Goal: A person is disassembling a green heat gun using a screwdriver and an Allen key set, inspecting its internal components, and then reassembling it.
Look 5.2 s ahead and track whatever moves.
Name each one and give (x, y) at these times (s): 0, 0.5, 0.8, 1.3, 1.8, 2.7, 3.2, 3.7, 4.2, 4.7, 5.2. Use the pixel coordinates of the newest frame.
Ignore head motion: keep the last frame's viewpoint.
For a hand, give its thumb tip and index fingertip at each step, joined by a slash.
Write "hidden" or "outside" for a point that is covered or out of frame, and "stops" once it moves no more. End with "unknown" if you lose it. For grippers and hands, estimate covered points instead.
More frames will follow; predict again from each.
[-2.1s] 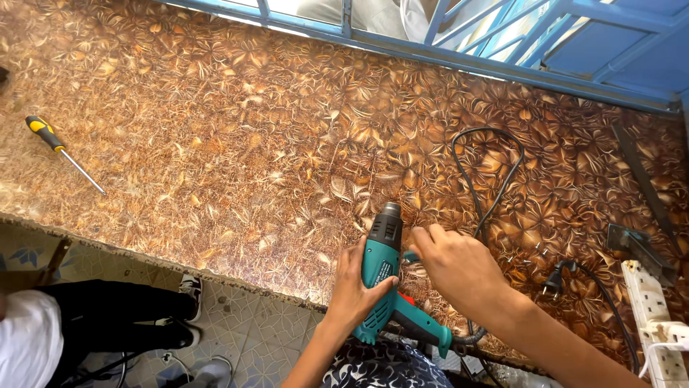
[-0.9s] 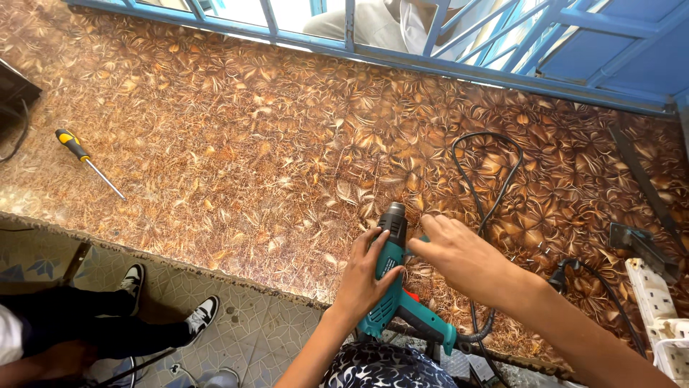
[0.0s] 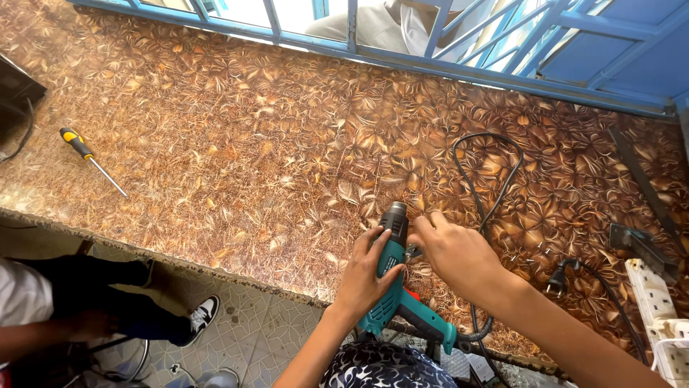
teal folding Allen key set: (415, 250) (414, 250) (413, 250) (412, 251) hidden hidden hidden hidden (410, 243) (413, 240) (429, 241)
left hand: (404, 267)/(389, 231) (407, 265)/(400, 231) (412, 257)/(426, 243) (414, 259)/(414, 245) (415, 252)/(423, 249) (416, 259)/(419, 233) (422, 265)/(419, 248) (414, 252)/(420, 229) (413, 253)/(421, 237) (416, 256)/(418, 232) (389, 230)/(381, 221)
right hand: (420, 241)/(421, 234) (399, 253)/(406, 239) (406, 244)/(417, 241) (403, 257)/(419, 240) (406, 258)/(397, 242) (411, 253)/(407, 245) (407, 259)/(404, 242) (421, 250)/(408, 240) (428, 245)/(407, 239) (410, 250)/(403, 231) (436, 246)/(424, 241)

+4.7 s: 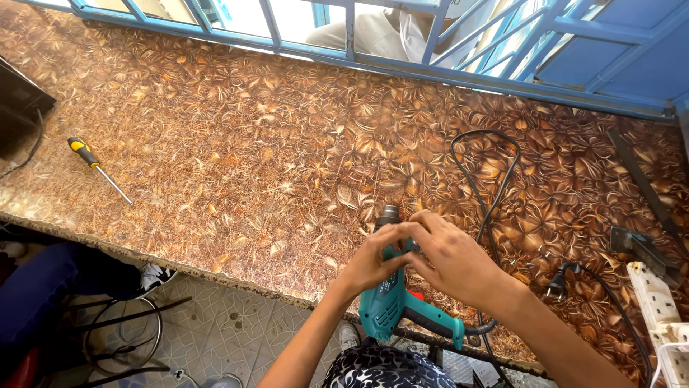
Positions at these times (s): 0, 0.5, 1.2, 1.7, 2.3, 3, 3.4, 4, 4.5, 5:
teal folding Allen key set: (411, 245) (427, 246) (499, 260) (620, 330) (524, 284) (397, 244) (400, 243) (389, 248) (380, 247) (382, 246)
left hand: (415, 261)/(417, 237) (388, 236)/(380, 226) (439, 262)/(449, 266) (498, 248)/(520, 246) (450, 238)/(463, 225) (339, 267)/(343, 261) stops
right hand: (408, 255)/(402, 236) (434, 251)/(422, 245) (509, 266)/(505, 255) (642, 338)/(652, 333) (539, 292)/(560, 270) (400, 247)/(404, 228) (403, 248)/(409, 229) (395, 251)/(386, 239) (384, 246)/(379, 242) (388, 252)/(378, 238)

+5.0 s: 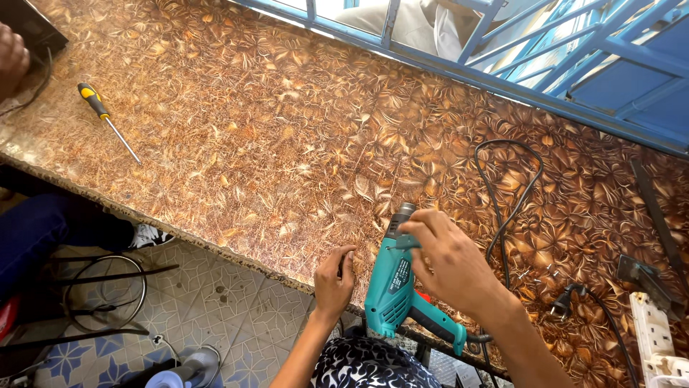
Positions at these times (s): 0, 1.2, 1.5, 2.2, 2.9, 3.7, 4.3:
green heat gun: (394, 285) (394, 285) (394, 285) (394, 285) (398, 282) (401, 266) (480, 237)
teal folding Allen key set: (408, 241) (415, 242) (413, 243) (469, 246) (466, 267) stops
left hand: (352, 255)/(358, 253) (352, 256)/(357, 251) (353, 256)/(358, 251) (357, 247)/(359, 244) (415, 278)/(380, 228) (404, 248)/(386, 223) (434, 261)/(427, 221)
right hand: (411, 248)/(402, 233) (416, 245)/(411, 240) (414, 245)/(410, 240) (473, 250)/(477, 240) (464, 286)/(465, 276) (424, 327)/(431, 287) (494, 306)/(459, 278)

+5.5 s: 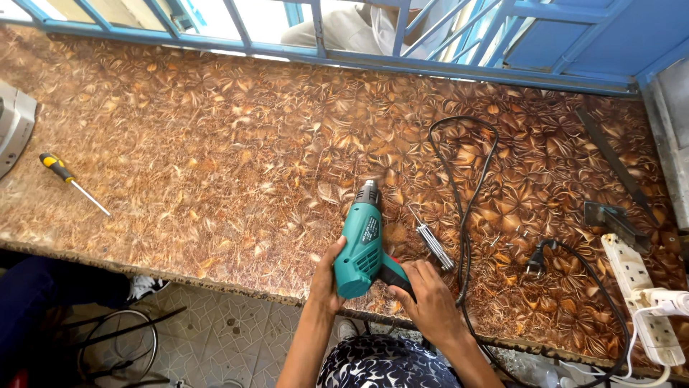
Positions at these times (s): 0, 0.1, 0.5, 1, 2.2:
green heat gun: (364, 248) (362, 250) (353, 254) (350, 258) (363, 243)
left hand: (346, 239)/(360, 239) (343, 239)/(358, 240) (328, 245)/(354, 240) (321, 261)/(345, 242) (346, 244)/(344, 245)
right hand: (392, 289)/(400, 268) (391, 288)/(397, 271) (402, 290)/(411, 264) (433, 291)/(410, 291) (411, 350)/(406, 353)

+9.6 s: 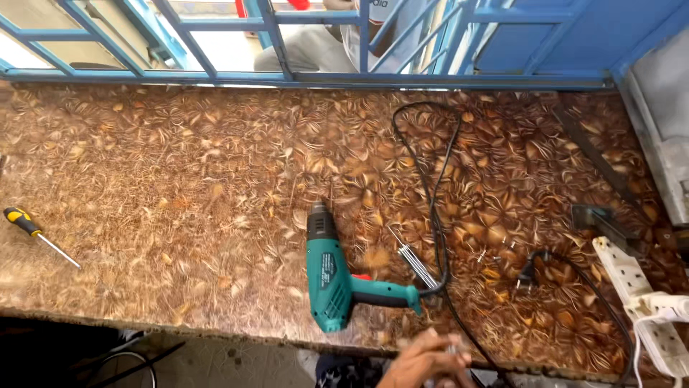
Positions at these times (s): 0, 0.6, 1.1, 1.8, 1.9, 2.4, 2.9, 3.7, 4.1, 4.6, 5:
green heat gun: (331, 280) (332, 287) (359, 336) (376, 368) (372, 364) (365, 352) (371, 368) outside outside outside outside
clear-handled screwdriver: (456, 354) (494, 357) outside outside outside (424, 385) (427, 381) outside outside outside outside
left hand: (445, 374)/(464, 364) (402, 310)/(394, 286) (357, 297)/(364, 286) (374, 352)/(383, 333) (370, 352)/(380, 331) (352, 325)/(366, 306) (361, 302)/(382, 297) (309, 342)/(359, 344) (316, 355)/(369, 355) (317, 351)/(366, 356) (316, 347)/(366, 366)

